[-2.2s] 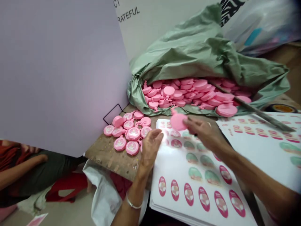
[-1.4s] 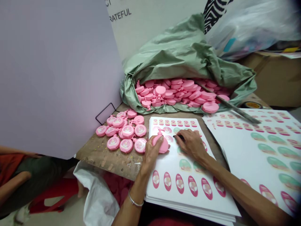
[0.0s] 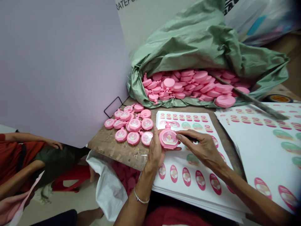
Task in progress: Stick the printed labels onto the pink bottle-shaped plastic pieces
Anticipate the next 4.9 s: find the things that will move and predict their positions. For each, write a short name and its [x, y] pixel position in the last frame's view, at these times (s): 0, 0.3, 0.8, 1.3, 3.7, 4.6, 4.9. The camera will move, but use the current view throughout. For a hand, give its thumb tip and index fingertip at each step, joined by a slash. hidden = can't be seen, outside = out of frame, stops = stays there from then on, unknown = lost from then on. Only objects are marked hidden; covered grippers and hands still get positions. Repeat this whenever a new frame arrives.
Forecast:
bunch of labelled pink bottle pieces: [132, 126] [132, 126] [132, 126] [132, 126] [132, 126] [126, 151] [121, 158]
small black tweezers: [190, 138] [190, 138] [189, 137] [190, 137] [194, 120] stops
white woven sack: [112, 183] [112, 183] [112, 183] [112, 183] [116, 197] [122, 194] [122, 194]
left hand: [157, 126]/[170, 129] [157, 125]/[169, 127] [157, 125]/[170, 128] [157, 124]/[171, 126] [92, 173]/[99, 164] [99, 127]/[111, 126] [87, 146]/[103, 142]
right hand: [177, 136]/[174, 134] [177, 136]/[174, 133] [177, 134]/[174, 133] [177, 135]/[174, 132] [125, 190]/[122, 184] [127, 145]/[124, 129] [125, 160]/[119, 145]

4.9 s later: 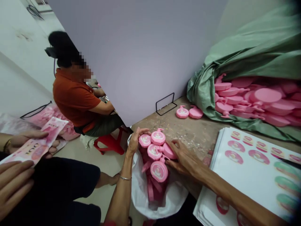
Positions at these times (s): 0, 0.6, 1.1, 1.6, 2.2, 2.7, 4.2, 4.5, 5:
pink plastic bottle piece: hidden hidden hidden hidden hidden hidden [231, 105] [231, 105] [246, 114]
bunch of labelled pink bottle pieces: [156, 153] [156, 182] hidden hidden hidden hidden hidden hidden hidden
pink plastic bottle piece: [182, 113] [182, 113] [184, 110] [155, 137] [138, 177] hidden hidden hidden hidden
pink plastic bottle piece: [196, 113] [196, 113] [193, 111] [165, 137] [153, 169] hidden hidden hidden hidden
small black tweezers: [289, 163] [289, 163] [289, 163] [289, 163] [289, 163] [289, 163] [287, 161] [282, 142] [275, 114]
white woven sack: [155, 191] [150, 182] [148, 163] [148, 163] [148, 163] [151, 198] [160, 178] stops
left hand: [139, 127]/[150, 130] [134, 149]/[142, 152] [185, 107]/[186, 105] [156, 136]/[156, 130] [139, 174]/[137, 164] [147, 170]/[146, 163] [206, 161]/[207, 160] [200, 165]/[204, 166] [206, 161]/[208, 154]
right hand: [168, 160]/[165, 141] [173, 177]/[163, 157] [187, 115]/[194, 107] [164, 142]/[160, 131] [159, 168]/[148, 162] [171, 196]/[165, 182] outside/[292, 161] [246, 122]/[247, 115] [271, 106]/[264, 117]

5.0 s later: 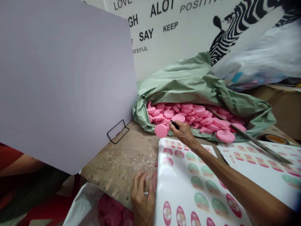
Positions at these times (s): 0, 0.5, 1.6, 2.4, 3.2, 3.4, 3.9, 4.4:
pink plastic bottle piece: [161, 131] [153, 167] [163, 169] [164, 171] [167, 175] stops
pink plastic bottle piece: [178, 119] [184, 135] stops
oval pink printed label: [168, 161] [168, 161] [168, 161] [171, 152] [168, 175] stops
small black tweezers: [175, 125] [196, 156] [179, 160] [185, 157] [190, 176] [189, 175] stops
left hand: [149, 180]/[149, 173] [160, 160]/[157, 157] [166, 162]/[164, 160] [166, 164]/[162, 160] [154, 160]/[167, 162] stops
right hand: [168, 123]/[170, 129] [193, 152]/[193, 158] [177, 159]/[178, 162] [174, 148]/[183, 155] [175, 173]/[172, 169] stops

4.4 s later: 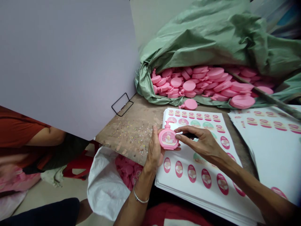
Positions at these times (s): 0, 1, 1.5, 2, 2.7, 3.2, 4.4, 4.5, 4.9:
pink plastic bottle piece: [168, 139] [153, 136] [145, 127] stops
pink plastic bottle piece: [191, 104] [191, 104] [190, 99] [185, 149] [177, 124] [178, 125] [176, 126] [177, 126] [179, 131]
oval pink printed label: [169, 139] [154, 136] [146, 127] stops
oval pink printed label: [183, 122] [183, 122] [183, 122] [183, 122] [183, 122] [183, 122] [185, 118] [187, 111] [182, 129]
small black tweezers: [190, 135] [189, 116] [196, 98] [196, 144] [193, 120] [193, 120] [197, 115] [198, 117] [204, 128]
left hand: [155, 126]/[170, 127] [153, 127]/[155, 129] [146, 120]/[143, 119] [190, 141]/[189, 139] [183, 118]/[180, 119] [183, 120]/[180, 120] [171, 114]/[175, 119] [171, 114]/[175, 119] [167, 118]/[180, 119]
right hand: [176, 135]/[174, 132] [178, 118]/[184, 112] [186, 102]/[192, 100] [195, 135]/[193, 143] [194, 119]/[193, 121] [192, 120]/[193, 121] [187, 112]/[193, 117] [191, 106]/[199, 111] [189, 126]/[185, 123]

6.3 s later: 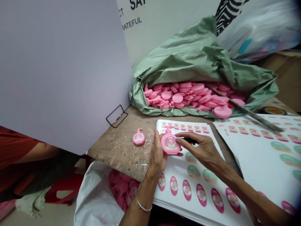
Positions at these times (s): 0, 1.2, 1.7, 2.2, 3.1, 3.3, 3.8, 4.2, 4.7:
pink plastic bottle piece: [170, 144] [146, 142] [140, 140] stops
pink plastic bottle piece: [222, 112] [222, 112] [222, 110] [193, 137] [149, 150] [151, 146] [157, 140] stops
oval pink printed label: [171, 143] [146, 142] [140, 139] stops
small black tweezers: [190, 141] [188, 146] hidden hidden [173, 147] [177, 136] [172, 135] stops
left hand: [157, 129]/[171, 132] [147, 138]/[146, 137] [156, 144]/[152, 137] [168, 149]/[168, 144] [151, 144]/[153, 142] [153, 138]/[154, 137] [159, 133]/[159, 133] stops
right hand: [177, 139]/[175, 137] [186, 154]/[186, 144] [221, 107]/[229, 109] [200, 131]/[203, 138] [172, 149]/[171, 142] [174, 137]/[173, 137] [171, 135]/[172, 137] stops

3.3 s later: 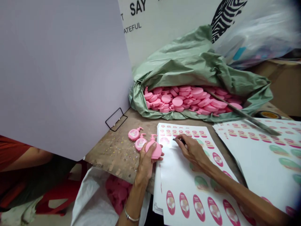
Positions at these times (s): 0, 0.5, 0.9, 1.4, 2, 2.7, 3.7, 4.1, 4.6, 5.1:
pink plastic bottle piece: [154, 151] [159, 144] [160, 144] [160, 144] [160, 144] [159, 147] [173, 157] stops
oval pink printed label: [165, 141] [165, 141] [165, 141] [165, 141] [165, 138] [167, 133] [172, 155] stops
small black tweezers: [179, 140] [174, 140] [174, 139] [175, 140] [173, 135] [180, 134] [191, 152] stops
left hand: [156, 143]/[156, 142] [161, 137]/[161, 137] [161, 137]/[161, 138] [161, 137]/[162, 137] [161, 137]/[163, 138] [160, 139]/[160, 138] [159, 141]/[171, 143] stops
right hand: [176, 141]/[175, 141] [173, 139]/[174, 141] [173, 138]/[172, 140] [173, 139]/[173, 141] [168, 138]/[173, 139] [170, 127]/[179, 132] [178, 152]/[174, 148] stops

